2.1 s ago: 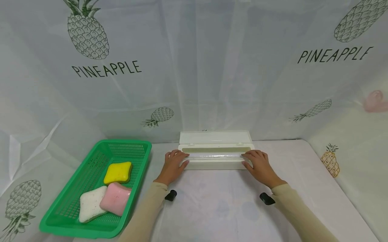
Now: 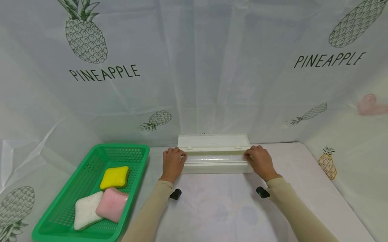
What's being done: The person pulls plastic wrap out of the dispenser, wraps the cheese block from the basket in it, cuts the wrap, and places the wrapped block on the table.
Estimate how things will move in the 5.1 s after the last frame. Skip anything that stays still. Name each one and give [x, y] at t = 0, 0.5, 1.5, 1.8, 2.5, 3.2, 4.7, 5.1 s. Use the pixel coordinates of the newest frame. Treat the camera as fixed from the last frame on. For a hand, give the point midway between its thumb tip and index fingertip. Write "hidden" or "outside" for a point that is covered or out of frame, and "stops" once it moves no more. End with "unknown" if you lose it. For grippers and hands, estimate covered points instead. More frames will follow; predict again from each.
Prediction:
clear plastic wrap sheet: [215, 159] [215, 159] [216, 157] [216, 156] [216, 153] [216, 148] [217, 138] [217, 135]
left hand: [187, 158] [185, 158] [183, 156] [181, 155] [179, 150] [178, 140] [175, 120] [173, 114]
right hand: [247, 159] [249, 158] [253, 156] [255, 155] [259, 149] [262, 142] [269, 121] [270, 114]

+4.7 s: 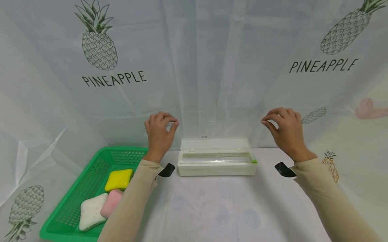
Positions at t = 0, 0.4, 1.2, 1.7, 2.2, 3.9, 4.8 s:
clear plastic wrap sheet: [218, 139] [218, 136] [218, 132] [218, 129] [218, 129] [219, 202] [218, 203]
left hand: [178, 122] [177, 116] [174, 106] [173, 101] [172, 101] unknown
right hand: [267, 123] [267, 116] [269, 104] [270, 99] [270, 98] outside outside

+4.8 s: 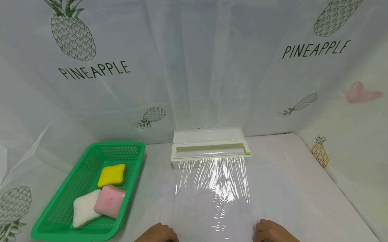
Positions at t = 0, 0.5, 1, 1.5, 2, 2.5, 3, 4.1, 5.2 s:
pink cheese block: [110, 201] [110, 201] [110, 201] [112, 203] [112, 203] [111, 195] [113, 180] [194, 208] [211, 218]
left hand: outside [153, 216] [123, 194] [116, 204] [116, 204] [111, 194] [109, 180] [196, 206] [216, 215]

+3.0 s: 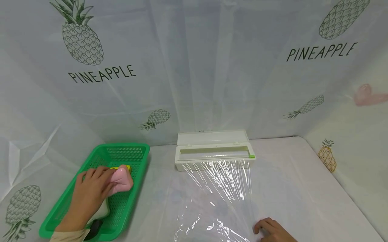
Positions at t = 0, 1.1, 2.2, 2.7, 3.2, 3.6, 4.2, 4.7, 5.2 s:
pink cheese block: [118, 180] [197, 210] [214, 221] [213, 216] stops
left hand: [115, 181] [199, 208] [220, 218] [202, 215] outside outside [187, 224] [184, 220] [206, 229]

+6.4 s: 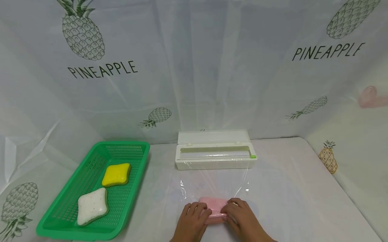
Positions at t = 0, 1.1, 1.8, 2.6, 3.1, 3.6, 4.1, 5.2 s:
pink cheese block: [213, 210] [213, 195] [212, 187] [212, 182] [213, 181] [214, 178] stops
clear plastic wrap sheet: [215, 191] [216, 184] [215, 180] [214, 178] stops
left hand: [210, 223] [211, 196] [212, 192] [210, 184] [211, 184] [212, 184] [224, 179] [250, 158]
right hand: [223, 219] [222, 206] [218, 193] [219, 183] [217, 184] [225, 182] [241, 175] [256, 160]

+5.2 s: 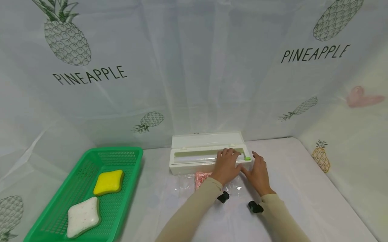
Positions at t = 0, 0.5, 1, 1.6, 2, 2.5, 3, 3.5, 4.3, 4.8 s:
small green slide cutter: [247, 159] [247, 158] [246, 158] [244, 159] [241, 159] [231, 160] [212, 161] [210, 161] [189, 162] [186, 162]
left hand: [244, 160] [250, 160] [249, 158] [246, 159] [243, 160] [232, 161] [213, 163] [211, 163] [189, 164] [185, 164]

